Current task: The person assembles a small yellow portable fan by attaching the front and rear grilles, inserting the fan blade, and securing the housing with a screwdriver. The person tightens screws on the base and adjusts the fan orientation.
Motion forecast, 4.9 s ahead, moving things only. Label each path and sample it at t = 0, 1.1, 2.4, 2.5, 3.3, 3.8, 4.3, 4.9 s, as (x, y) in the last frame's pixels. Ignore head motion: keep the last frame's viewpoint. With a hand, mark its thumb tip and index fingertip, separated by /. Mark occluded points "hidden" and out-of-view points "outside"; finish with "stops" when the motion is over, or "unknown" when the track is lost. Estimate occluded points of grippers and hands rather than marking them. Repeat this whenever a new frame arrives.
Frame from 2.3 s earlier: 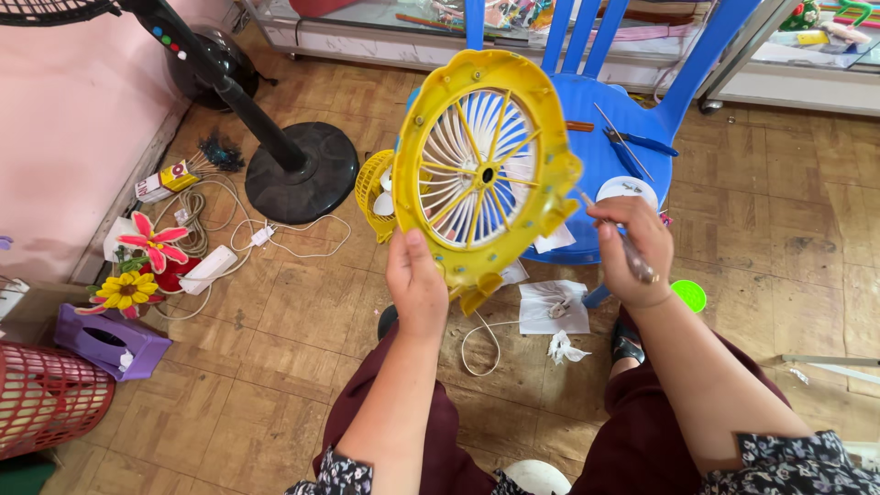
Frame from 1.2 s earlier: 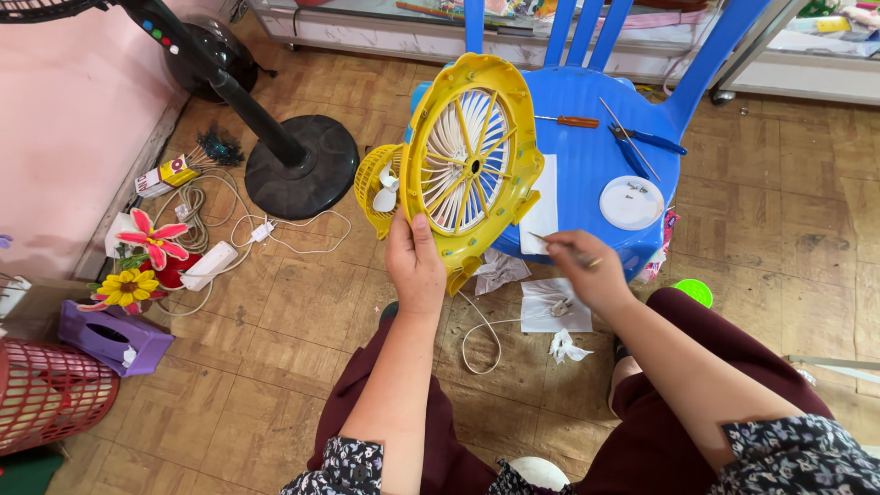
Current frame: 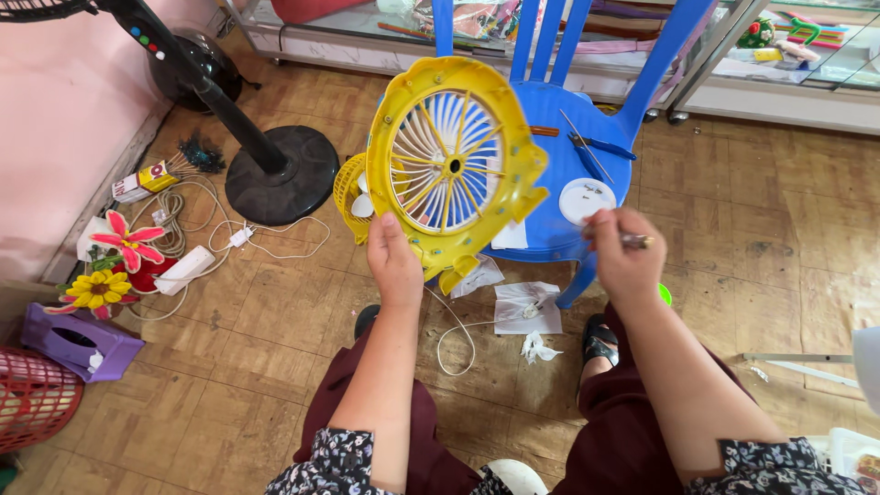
yellow minion-face front fan grille: (452, 165) (486, 198) (403, 91) (419, 118) (483, 158) (497, 168) (486, 157) (381, 84)
clear-handled screwdriver: (627, 241) (664, 218) (526, 159) (523, 157) (593, 146) (621, 138) (602, 164) (509, 216)
left hand: (387, 217)/(404, 200) (391, 260)/(407, 233) (430, 159)/(400, 142) (466, 171)/(435, 148) (398, 154)/(406, 161) (416, 155)/(416, 166) (404, 146)/(408, 159) (311, 139)/(335, 133)
right hand: (599, 210)/(588, 220) (674, 190)/(649, 208) (505, 151)/(504, 154) (506, 152)/(502, 152) (559, 156)/(576, 134) (613, 128)/(611, 113) (575, 135)/(572, 130) (495, 229)/(497, 207)

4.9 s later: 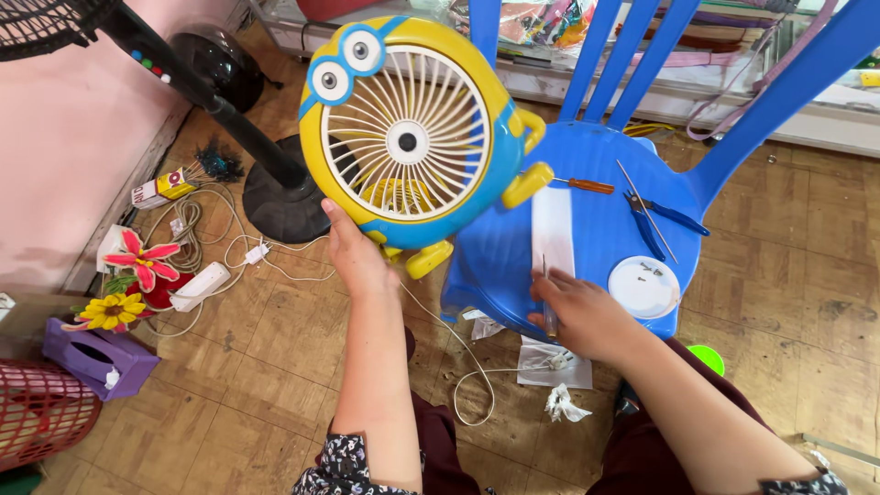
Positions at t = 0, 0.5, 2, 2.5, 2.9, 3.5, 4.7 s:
yellow minion-face front fan grille: (407, 138) (509, 146) (641, 147) (732, 137) (654, 185) (581, 177) (518, 225)
yellow rear fan grille with white blade: (392, 193) (392, 193) (372, 194) (409, 213) (489, 251) (458, 221) (484, 263)
clear-handled screwdriver: (549, 302) (649, 242) (752, 224) (810, 264) (786, 247) (704, 217) (626, 201)
left hand: (324, 206)/(353, 189) (405, 204)/(428, 196) (336, 165)/(320, 154) (315, 216)/(309, 219) (417, 232)/(414, 233) (412, 224)/(396, 202) (444, 204)/(445, 178)
right hand: (532, 316)/(535, 290) (633, 208)/(592, 190) (740, 176)/(714, 157) (802, 211)/(772, 178) (759, 210)/(725, 190) (680, 182)/(651, 174) (606, 188)/(600, 194)

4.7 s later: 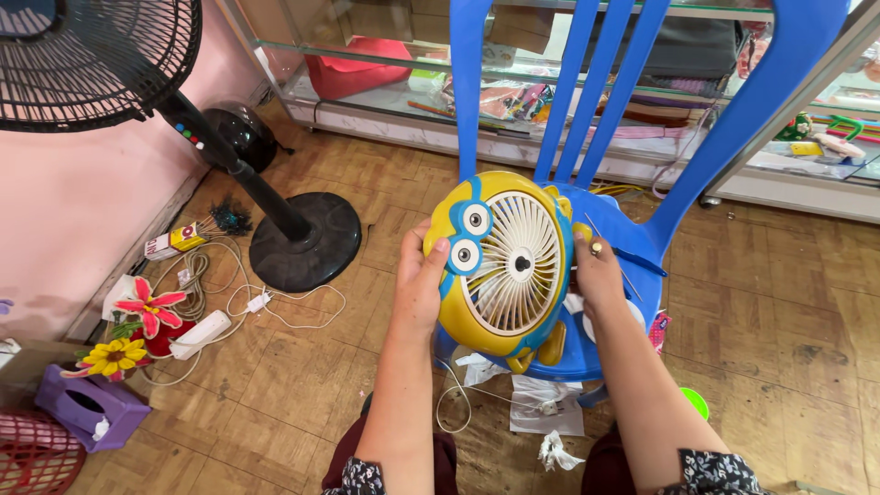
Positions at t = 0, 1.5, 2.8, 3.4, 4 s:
yellow minion-face front fan grille: (503, 264) (545, 270) (552, 248) (541, 238) (516, 249)
yellow rear fan grille with white blade: (474, 292) (503, 267) (499, 223) (489, 219) (491, 191)
clear-handled screwdriver: (595, 247) (590, 234) (598, 241) (611, 237) (608, 232)
left hand: (442, 241)/(443, 222) (509, 256)/(503, 215) (587, 311)/(532, 219) (535, 288)/(506, 226) (482, 275)/(448, 223)
right hand: (577, 236)/(574, 242) (554, 232)/(574, 209) (567, 225)/(590, 210) (574, 230)/(599, 210) (583, 225)/(596, 204)

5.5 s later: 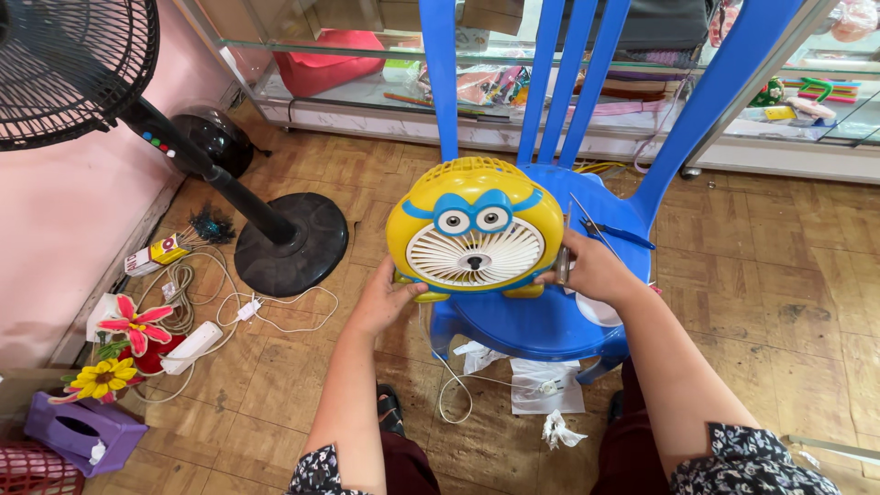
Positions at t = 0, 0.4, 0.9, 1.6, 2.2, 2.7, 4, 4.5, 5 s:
yellow minion-face front fan grille: (474, 241) (471, 249) (477, 253) (477, 260) (484, 270) (490, 272) (492, 259) stops
yellow rear fan grille with white blade: (467, 170) (467, 184) (475, 192) (477, 205) (483, 220) (490, 240) (495, 246) stops
clear-handled screwdriver: (564, 257) (567, 256) (584, 246) (586, 251) (590, 268) (572, 284) (512, 344) (569, 342) (611, 233)
folded white tissue: hidden hidden hidden hidden hidden (567, 241) (567, 241) (567, 241) (572, 219)
left hand: (424, 285)/(411, 249) (424, 290)/(409, 255) (429, 289)/(404, 246) (418, 266)/(402, 231) (423, 284)/(410, 250) (428, 296)/(443, 281) (453, 312)/(443, 284) (451, 284)/(436, 277) (428, 255)/(415, 239)
right hand: (537, 279)/(541, 234) (537, 279)/(545, 236) (541, 266)/(562, 221) (542, 277)/(557, 235) (548, 286)/(563, 244) (553, 304)/(551, 280) (517, 335)/(497, 322) (539, 316)/(539, 297) (595, 230)/(604, 223)

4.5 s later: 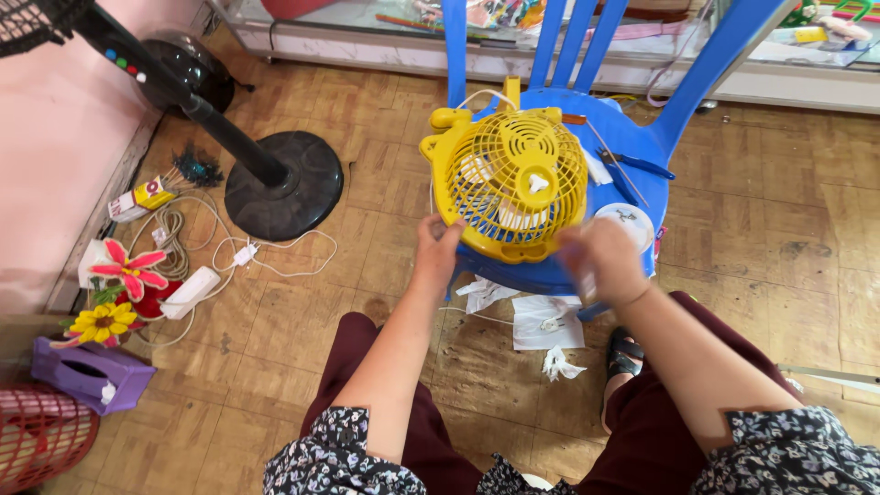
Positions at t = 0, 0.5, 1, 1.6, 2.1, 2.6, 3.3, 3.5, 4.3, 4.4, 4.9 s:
clear-handled screwdriver: (586, 281) (637, 164) (578, 274) (635, 294) (649, 331) (751, 251) (612, 215) (607, 214) (602, 217) (580, 230) (547, 266)
folded white tissue: (597, 168) (597, 147) (503, 180) (560, 279) (564, 275) (530, 292) (515, 315) (501, 310) (488, 291) (488, 291) hidden
left hand: (459, 222)/(442, 215) (437, 189)/(423, 170) (532, 205)/(550, 193) (530, 293)/(545, 271) (543, 299)/(549, 298) (506, 294)/(490, 288) (493, 306)/(492, 296) (493, 307)/(486, 302) (513, 252)/(479, 184) (517, 260)/(490, 183) (518, 262)/(484, 194)
right hand: (554, 254)/(557, 234) (618, 161)/(630, 153) (545, 291)/(559, 266) (609, 277)/(603, 281) (600, 318)/(595, 322) (734, 224)/(720, 239) (623, 226)/(620, 217) (627, 224)/(621, 221) (578, 224)/(572, 217) (560, 243)/(555, 236) (547, 268)/(533, 252)

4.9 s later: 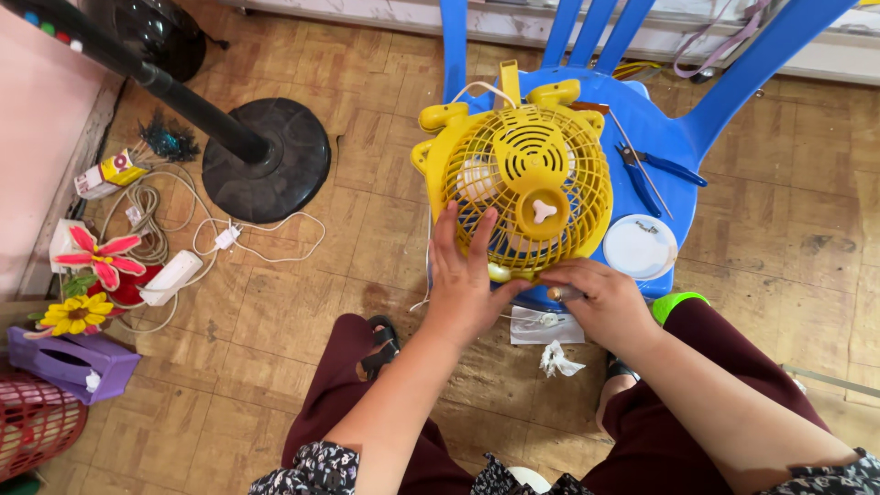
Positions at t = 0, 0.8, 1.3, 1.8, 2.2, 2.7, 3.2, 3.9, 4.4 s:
yellow minion-face front fan grille: (514, 193) (514, 193) (512, 188) (518, 184) (518, 184) (518, 184) (518, 184) (518, 184) (520, 169)
yellow rear fan grille with white blade: (524, 184) (523, 183) (524, 174) (527, 169) (527, 169) (527, 169) (527, 169) (527, 169) (531, 156)
clear-handled screwdriver: (561, 293) (563, 278) (590, 240) (642, 214) (657, 212) (628, 216) (618, 216) (627, 209) (605, 213)
left hand: (527, 286)/(490, 213) (532, 285)/(491, 211) (544, 282)/(535, 230) (544, 281)/(534, 225) (529, 277)/(507, 222) (546, 281)/(555, 244) (544, 280)/(552, 245) (549, 286)/(561, 252) (544, 291)/(557, 247)
right hand: (560, 294)/(545, 275) (565, 286)/(554, 268) (582, 249)/(595, 242) (618, 209)/(620, 207) (619, 217)/(620, 216) (609, 225)/(612, 216) (601, 230)/(615, 201) (606, 220)/(615, 211) (586, 227)/(599, 224)

